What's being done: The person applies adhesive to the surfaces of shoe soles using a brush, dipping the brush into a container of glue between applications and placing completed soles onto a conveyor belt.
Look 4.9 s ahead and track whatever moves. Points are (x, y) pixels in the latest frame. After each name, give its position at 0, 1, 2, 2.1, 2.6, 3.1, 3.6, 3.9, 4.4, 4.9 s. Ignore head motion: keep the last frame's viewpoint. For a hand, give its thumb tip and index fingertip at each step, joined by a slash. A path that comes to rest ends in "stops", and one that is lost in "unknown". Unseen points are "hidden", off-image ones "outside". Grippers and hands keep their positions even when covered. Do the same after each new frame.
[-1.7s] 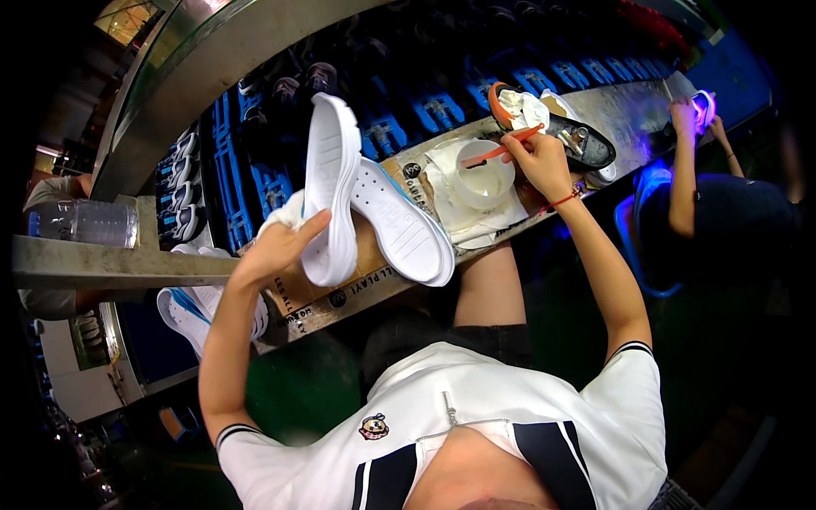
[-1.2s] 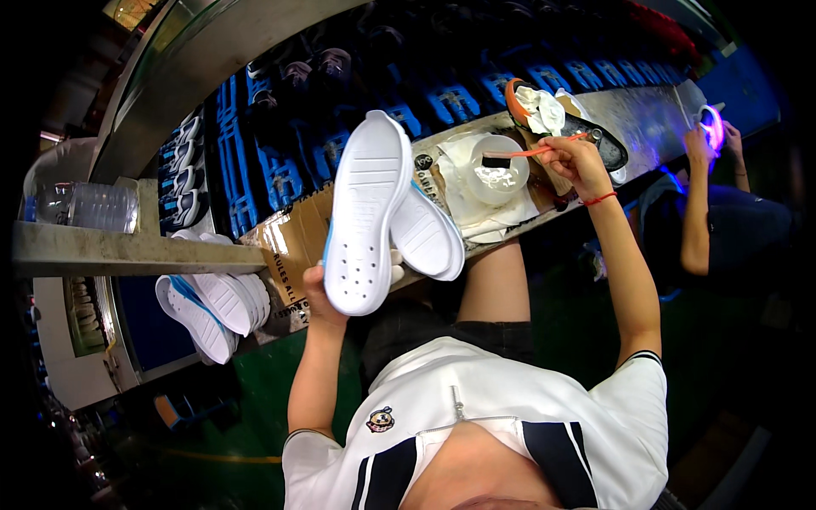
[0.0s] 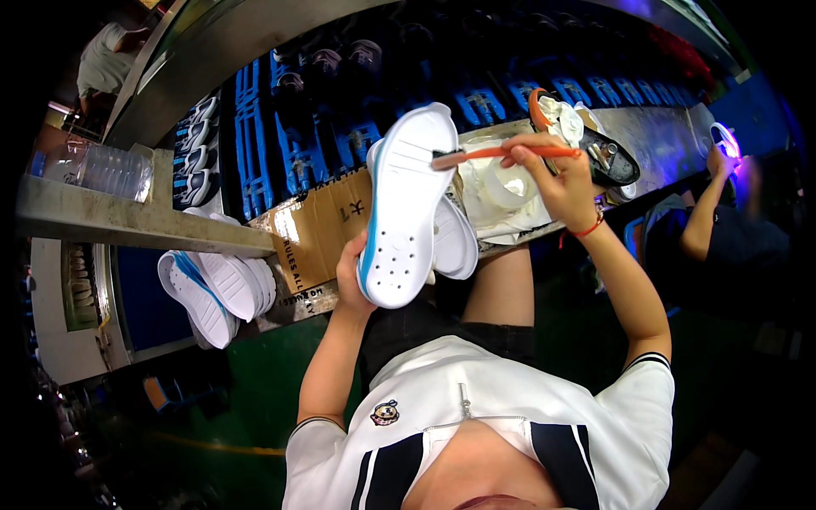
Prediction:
orange glue brush: (505, 153) (474, 121) (443, 181) (463, 119) (500, 90) (607, 153) (564, 171) (540, 152) (546, 155) (466, 177)
white and blue shoe sole: (408, 207) (402, 222) (378, 203) (392, 220) (399, 224) hidden hidden hidden hidden hidden
white and blue shoe sole: (453, 236) (453, 236) (453, 236) (453, 236) (453, 236) (453, 236) (453, 236) (400, 176) (413, 226) (432, 249)
left hand: (355, 229)/(411, 215) (342, 244)/(403, 232) (325, 237)/(359, 215) (334, 247)/(375, 229) (330, 252)/(375, 235) outside (387, 201)/(428, 168) (367, 223)/(362, 184) (362, 235)/(403, 229) (377, 222)/(440, 237)
right hand: (515, 151)/(506, 146) (494, 95)/(482, 102) (459, 158)/(449, 167) (477, 104)/(464, 111) (508, 84)/(498, 87) (636, 148)/(615, 139) (579, 164)/(567, 162) (544, 143)/(542, 146) (563, 143)/(548, 148) (472, 177)/(463, 176)

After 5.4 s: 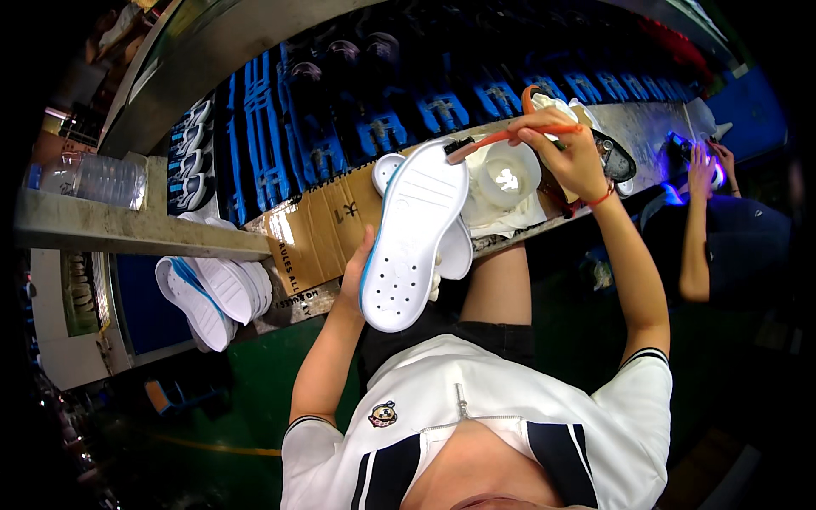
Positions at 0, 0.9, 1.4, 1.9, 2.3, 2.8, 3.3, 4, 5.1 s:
orange glue brush: (513, 134) (456, 179) (476, 109) (446, 215) (445, 199) (489, 80) (581, 159) (530, 153) (458, 173)
white and blue shoe sole: (413, 236) (374, 207) (397, 232) (340, 200) (352, 216) (396, 239) hidden hidden hidden
white and blue shoe sole: (451, 242) (451, 242) (451, 242) (451, 242) (451, 242) (451, 242) (451, 242) (361, 184) (421, 239)
left hand: (358, 223)/(429, 229) (339, 208)/(377, 193) (354, 224)/(412, 217) (323, 198)/(355, 177) (335, 208)/(368, 189) (347, 237)/(393, 226) outside (353, 235)/(344, 196) (366, 231)/(431, 236)
right hand: (523, 134)/(515, 130) (472, 158)/(460, 164) (485, 102)/(476, 99) (457, 220)/(451, 214) (460, 180)/(450, 190) (511, 70)/(494, 67) (610, 155)/(591, 149) (535, 144)/(533, 145) (466, 165)/(462, 169)

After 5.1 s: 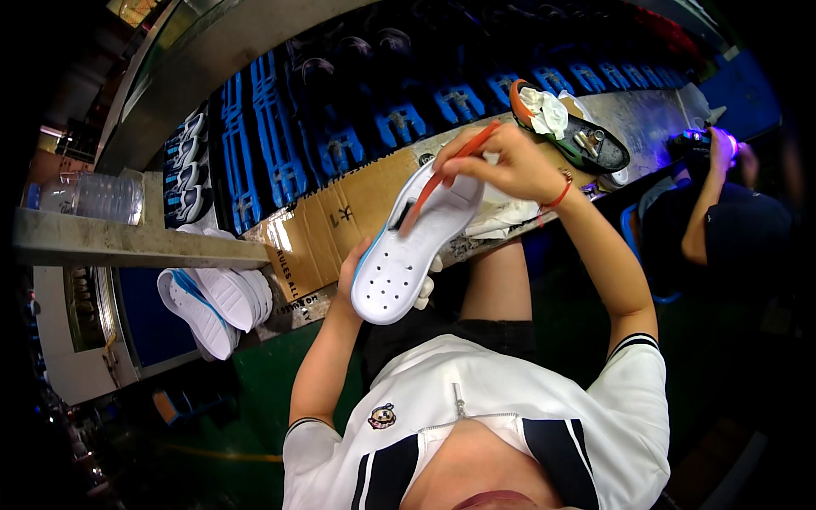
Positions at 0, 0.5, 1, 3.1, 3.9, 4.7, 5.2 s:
orange glue brush: (446, 172) (501, 145) (448, 222) (591, 62) (351, 244) (339, 299) (481, 250)
white and blue shoe sole: (414, 240) (406, 223) (362, 186) (391, 111) hidden hidden hidden
stack of white and blue shoe soles: (196, 312) (196, 312) (196, 312) (196, 312) (199, 310) (269, 357) (291, 271)
stack of white and blue shoe soles: (237, 296) (237, 296) (237, 296) (237, 296) (237, 296) (273, 314) (398, 195)
left hand: (359, 235)/(424, 236) (357, 237)/(415, 224) (343, 210)/(369, 189) (297, 103)/(379, 82) (197, 316)/(183, 317) (299, 364)/(278, 355) (310, 292)/(299, 273)
right hand: (453, 163)/(450, 168) (511, 144)/(502, 138) (456, 223)/(448, 217) (613, 65)/(591, 54) (327, 223)/(317, 222) (327, 325)/(316, 286) (446, 242)/(440, 207)

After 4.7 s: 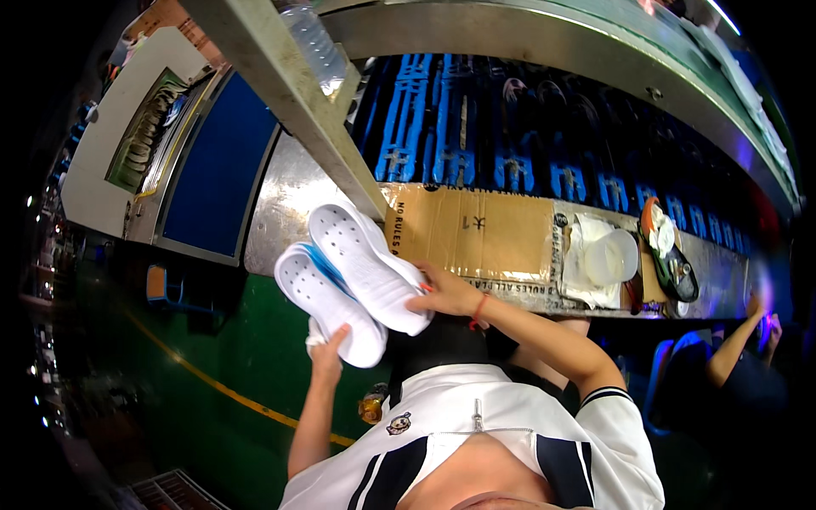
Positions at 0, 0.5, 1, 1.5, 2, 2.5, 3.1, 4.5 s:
orange glue brush: (428, 289) (567, 312) (567, 287) (638, 318) (637, 253) (643, 254) (638, 253) (641, 239)
stack of white and blue shoe soles: (329, 303) (418, 241) (441, 221) (473, 223) stops
stack of white and blue shoe soles: (370, 268) (547, 234) (544, 229) (570, 217) stops
white and blue shoe sole: hidden hidden hidden (540, 246) (492, 195) (535, 230) (562, 243) (546, 273)
left hand: (347, 325)/(327, 306) (409, 268)/(401, 247) (418, 223)/(414, 186) (543, 195)/(559, 199) (473, 238)/(484, 208) (514, 230)/(535, 232) (555, 244)/(558, 247) (526, 246)/(567, 278)
right hand: (407, 306)/(410, 267) (548, 291)/(551, 261) (546, 279)/(555, 260) (683, 294)/(631, 305) (637, 251)/(634, 253) (646, 249)/(640, 250) (644, 251)/(634, 247) (661, 225)/(648, 226)

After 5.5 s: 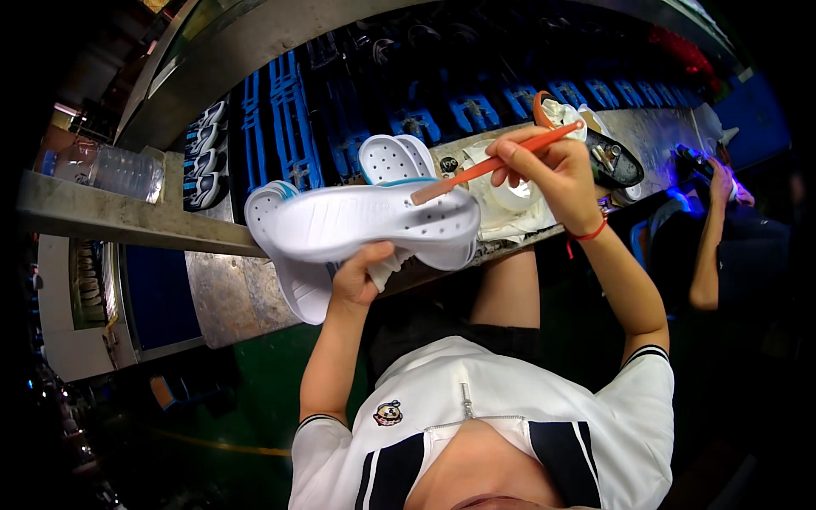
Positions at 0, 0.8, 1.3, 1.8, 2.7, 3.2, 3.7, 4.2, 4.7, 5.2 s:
orange glue brush: (497, 161) (450, 243) (499, 183) (619, 149) (544, 158) (558, 162) (518, 177) (516, 120) (536, 124) (506, 125)
white and blue shoe sole: (394, 166) (394, 166) (394, 166) (394, 166) (419, 172) (412, 196) (447, 191) (461, 232) (452, 224) (464, 233)
left hand: (381, 243)/(383, 201) (419, 239)/(380, 198) (426, 233)/(380, 186) outside (392, 220)/(376, 174) (377, 233)/(409, 214) (421, 222)/(438, 208) (404, 227)/(463, 236) (402, 218)/(460, 224) (413, 220)/(472, 236)
right hand: (501, 148)/(486, 153) (463, 232)/(449, 230) (513, 168)/(499, 169) (645, 149)/(623, 139) (549, 150)/(547, 153) (564, 151)/(554, 157) (525, 160)/(514, 164) (515, 123)/(507, 123) (532, 115)/(523, 121) (503, 133)/(497, 135)

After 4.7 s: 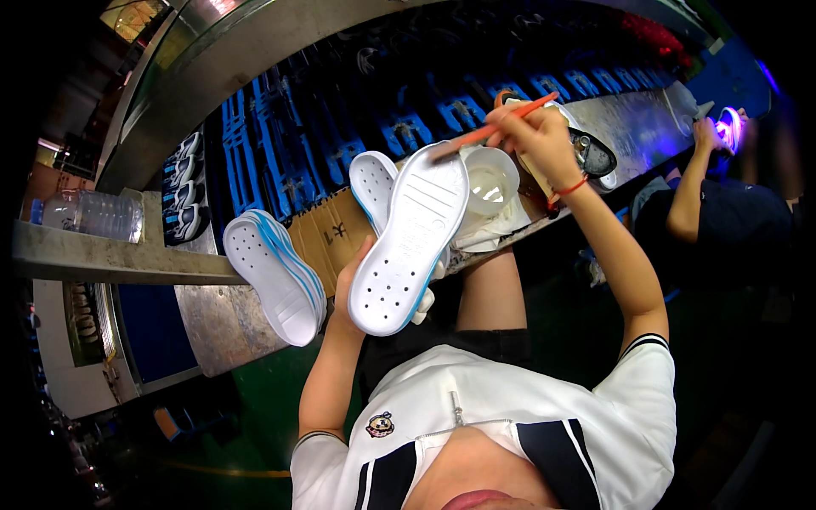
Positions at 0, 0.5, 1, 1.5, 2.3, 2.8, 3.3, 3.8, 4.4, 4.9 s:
orange glue brush: (495, 126) (461, 132) (471, 169) (470, 172) (418, 259) (476, 176) (575, 174) (537, 184) (507, 160) (496, 160)
white and blue shoe sole: (409, 240) (425, 245) (355, 239) (355, 245) (356, 248) (348, 257) hidden hidden hidden hidden
white and blue shoe sole: (375, 189) (375, 189) (375, 189) (375, 189) (375, 189) (375, 189) (375, 189) (375, 189) (386, 214) (416, 207)
left hand: (370, 235)/(429, 235) (381, 236)/(442, 246) (370, 259)/(370, 220) (393, 257)/(372, 221) (394, 247)/(358, 207) (395, 251)/(354, 209) outside (365, 200)/(401, 181) (359, 261)/(371, 226) (396, 240)/(413, 223)
right hand: (489, 118)/(482, 125) (457, 141)/(452, 143) (472, 159)/(459, 163) (467, 165)/(460, 168) (430, 243)/(417, 243) (482, 164)/(471, 169) (602, 168)/(581, 161) (545, 174)/(535, 172) (507, 153)/(507, 155) (506, 149)/(494, 155)

